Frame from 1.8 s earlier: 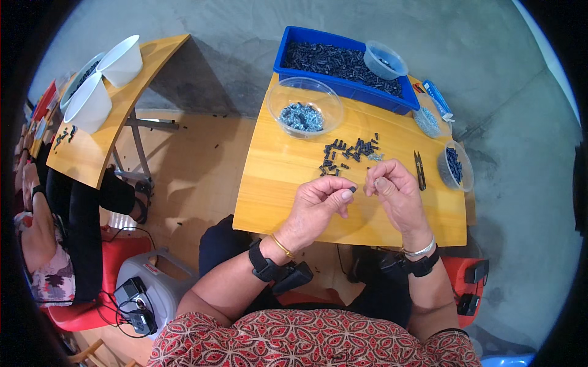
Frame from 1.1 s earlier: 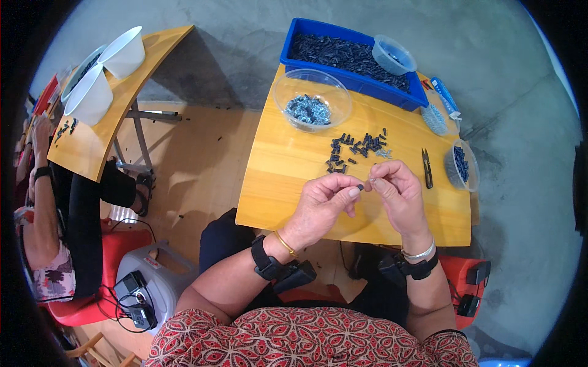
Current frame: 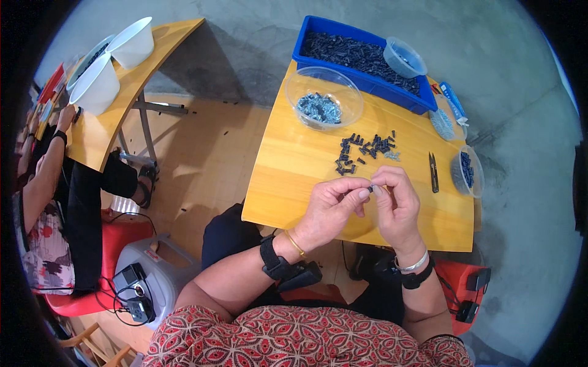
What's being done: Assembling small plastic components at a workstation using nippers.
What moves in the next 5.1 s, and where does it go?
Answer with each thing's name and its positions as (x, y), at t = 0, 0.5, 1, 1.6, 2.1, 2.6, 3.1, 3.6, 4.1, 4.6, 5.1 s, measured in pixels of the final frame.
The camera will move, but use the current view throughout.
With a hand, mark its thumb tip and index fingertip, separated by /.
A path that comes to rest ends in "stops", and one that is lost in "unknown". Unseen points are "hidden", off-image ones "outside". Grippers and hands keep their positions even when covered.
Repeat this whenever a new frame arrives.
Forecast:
black plastic sleeve: (370, 189) (373, 190) (373, 193) (374, 194) (372, 199) (374, 198) (379, 201) (371, 193) (371, 195) (373, 196) (373, 199)
tiny metal spring: (374, 184) (376, 185) (376, 187) (377, 190) (381, 189) (385, 188) (385, 197) (377, 202) (383, 195) (379, 196) (377, 199)
right hand: (375, 186)/(379, 182) (381, 183)/(380, 181) (381, 182)/(376, 183) (381, 188)/(381, 185) (379, 192)/(380, 189) (391, 187)/(392, 186) (392, 196)/(392, 195) (384, 199)/(385, 199) (392, 194)/(392, 194) (387, 192)/(388, 194) (384, 196)/(385, 196)

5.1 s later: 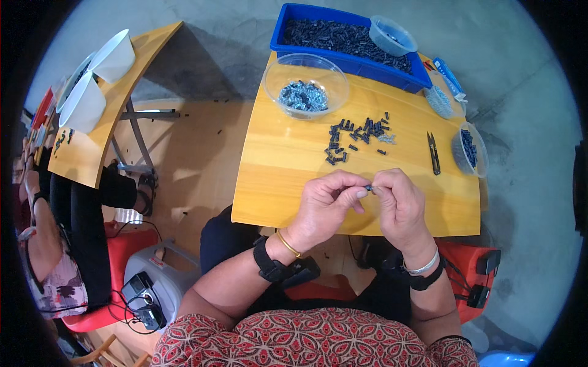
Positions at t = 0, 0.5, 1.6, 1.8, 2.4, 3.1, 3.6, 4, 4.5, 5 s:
black plastic pin: (381, 152) (381, 152) (381, 152) (381, 152) (382, 152) (377, 187) (374, 189) (373, 194) (369, 200) (372, 194)
left hand: (362, 191)/(367, 184) (361, 188)/(371, 186) (361, 191)/(369, 186) (363, 191)/(369, 187) (354, 182)/(362, 179) (356, 182)/(365, 181) (357, 186)/(366, 182) (361, 190)/(368, 187) (358, 190)/(366, 192) (359, 185)/(367, 188)
right hand: (379, 185)/(380, 185) (384, 182)/(386, 183) (381, 187)/(381, 187) (379, 190)/(380, 189) (392, 154)/(389, 149) (382, 189)/(384, 186) (380, 190)/(381, 187) (380, 194)/(381, 191) (375, 200)/(376, 200) (377, 199)/(375, 193)

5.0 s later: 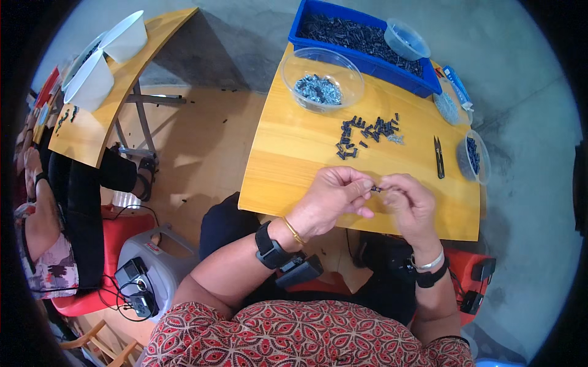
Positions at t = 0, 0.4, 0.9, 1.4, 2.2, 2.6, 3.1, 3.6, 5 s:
black plastic sleeve: (374, 188) (378, 192) (375, 202) hidden hidden hidden (381, 182) (393, 192) (368, 93)
left hand: (367, 181)/(374, 184) (373, 186)/(378, 184) (371, 203)/(374, 201) (373, 213)/(370, 214) (372, 223)/(373, 225) (371, 219)/(370, 223) (384, 185)/(383, 192) (385, 189)/(389, 194) (379, 199)/(383, 199)
right hand: (384, 195)/(382, 190) (381, 197)/(384, 194) (381, 208)/(382, 203) (390, 174)/(382, 169) (394, 190)/(391, 192) (387, 186)/(385, 192) (395, 198)/(398, 192) (400, 194)/(398, 189) (409, 131)/(408, 129)

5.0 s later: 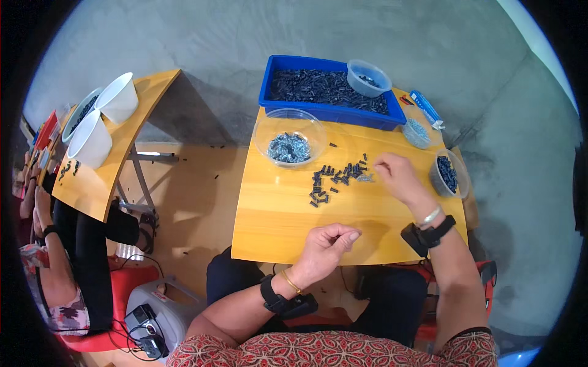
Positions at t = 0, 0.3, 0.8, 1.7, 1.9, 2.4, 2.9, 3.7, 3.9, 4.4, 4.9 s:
black plastic sleeve: hidden hidden (351, 167) (349, 228) (349, 226) (348, 226) (328, 206) (279, 180) (268, 173) (270, 178) (298, 186)
left hand: (355, 237)/(359, 236) (348, 236)/(354, 236) (349, 236)/(355, 236) (344, 228)/(351, 225) (344, 228)/(351, 225) (343, 227)/(351, 224) (326, 208)/(335, 203) (273, 180)/(283, 174) (261, 175)/(269, 166) (262, 176)/(272, 171) (291, 185)/(303, 179)
right hand: (379, 168)/(378, 165) (358, 169)/(355, 162) (354, 170)/(354, 166) (377, 197)/(375, 196) (386, 182)/(385, 180) (379, 195)/(380, 194) (377, 209)/(377, 206) (307, 260)/(313, 248) (323, 245)/(328, 235) (321, 221)/(320, 210) (326, 220)/(322, 215)

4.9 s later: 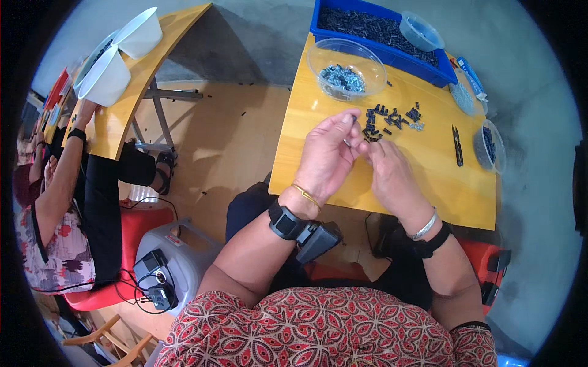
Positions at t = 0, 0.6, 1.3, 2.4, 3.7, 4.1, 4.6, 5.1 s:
black plastic sleeve: (354, 119) (397, 164) (399, 168) (400, 170) (403, 176) (401, 173) (403, 181) (399, 173)
left hand: (347, 116)/(359, 112) (390, 162)/(399, 155) (392, 166)/(400, 161) (398, 175)/(404, 163) (401, 182)/(404, 177) (398, 177)/(401, 172) (401, 185)/(401, 183) (392, 168)/(393, 166)
right hand: (373, 163)/(370, 156) (417, 171)/(415, 166) (411, 168)/(413, 164) (418, 171)/(419, 168) (414, 181)/(414, 169) (412, 190)/(408, 159) (419, 200)/(415, 166) (407, 175)/(402, 152)

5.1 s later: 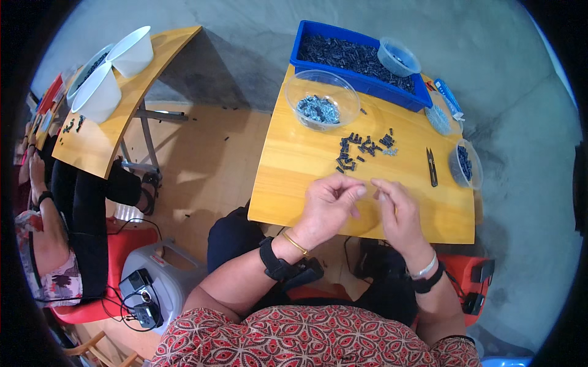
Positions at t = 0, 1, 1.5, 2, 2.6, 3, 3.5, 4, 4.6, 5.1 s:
black plastic sleeve: (372, 198) (361, 182) (364, 188) (367, 203) (369, 196) (370, 196) (368, 194) (371, 211) hidden hidden
black plastic pin: hidden (374, 183) (373, 187) (371, 204) (374, 197) (377, 198) (373, 198) hidden hidden hidden
left hand: (365, 194)/(366, 192) (356, 185)/(361, 177) (360, 191)/(366, 185) (362, 202)/(366, 205) (366, 199)/(368, 194) (367, 200)/(371, 188) (366, 198)/(371, 191) (367, 212)/(369, 210) (367, 217)/(366, 219) (369, 217)/(367, 221)
right hand: (380, 199)/(375, 178) (382, 183)/(382, 179) (380, 186)/(380, 182) (375, 206)/(376, 207) (383, 201)/(383, 191) (381, 201)/(382, 197) (376, 203)/(377, 200) (382, 214)/(381, 208) (382, 186)/(376, 182) (381, 189)/(378, 194)

